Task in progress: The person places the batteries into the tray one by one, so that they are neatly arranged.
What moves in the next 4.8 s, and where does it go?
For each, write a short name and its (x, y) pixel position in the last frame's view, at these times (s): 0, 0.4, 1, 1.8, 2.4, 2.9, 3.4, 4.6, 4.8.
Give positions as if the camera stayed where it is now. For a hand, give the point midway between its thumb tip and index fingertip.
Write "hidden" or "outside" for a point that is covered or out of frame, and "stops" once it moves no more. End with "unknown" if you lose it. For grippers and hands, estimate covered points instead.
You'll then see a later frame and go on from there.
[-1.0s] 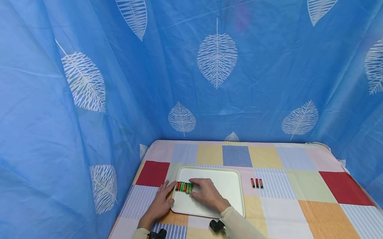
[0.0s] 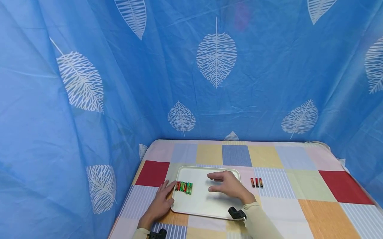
red and black battery: (261, 183) (261, 183) (261, 183) (261, 183) (261, 183) (261, 182) (261, 182) (234, 185) (228, 185)
right hand: (209, 184) (222, 181) (242, 180) (260, 181) (262, 183) (261, 182) (261, 182) (235, 185) (229, 186)

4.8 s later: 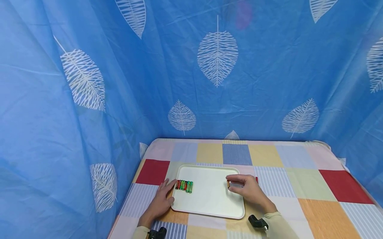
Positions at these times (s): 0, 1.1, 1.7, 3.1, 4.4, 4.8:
red and black battery: (228, 184) (197, 187) stops
right hand: (229, 185) (197, 187) (193, 187) (205, 184) (241, 181) (253, 181)

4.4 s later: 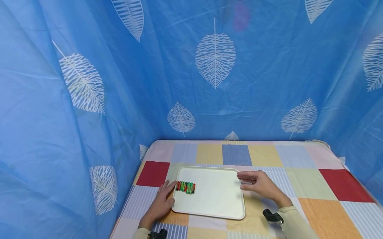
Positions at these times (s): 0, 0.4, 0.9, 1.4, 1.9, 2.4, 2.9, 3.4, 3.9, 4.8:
right hand: (241, 181) (253, 181) (262, 180) (261, 180) (259, 180) (258, 180) (258, 180) (257, 180) (258, 180) (260, 182)

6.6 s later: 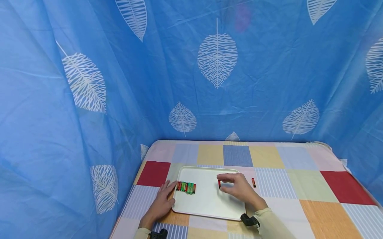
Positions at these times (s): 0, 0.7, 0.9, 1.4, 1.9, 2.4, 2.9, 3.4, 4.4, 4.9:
red and black battery: (220, 184) (204, 187) (200, 188) (197, 188) stops
right hand: (220, 184) (204, 186) (201, 188) (197, 188) (196, 188) (199, 188) (207, 185) (222, 184) (246, 180) (254, 179)

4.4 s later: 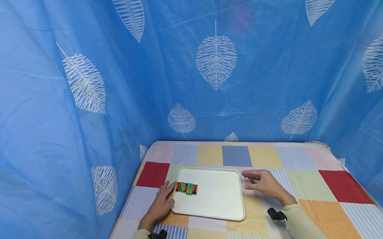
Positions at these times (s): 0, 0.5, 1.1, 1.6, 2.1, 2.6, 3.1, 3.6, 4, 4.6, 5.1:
red and black battery: (253, 182) (253, 182) (253, 182) (253, 182) (253, 182) (253, 182) (253, 182) (247, 182) (239, 183) (226, 181) (212, 185)
right hand: (245, 180) (253, 180) (254, 182) (253, 182) (251, 183) (252, 183) (253, 182) (247, 183) (239, 183) (225, 182) (212, 186)

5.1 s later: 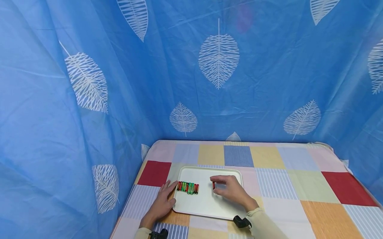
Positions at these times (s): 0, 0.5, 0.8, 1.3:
red and black battery: (214, 185) (205, 187) (203, 188) (200, 188)
right hand: (213, 186) (204, 188) (201, 188) (199, 189)

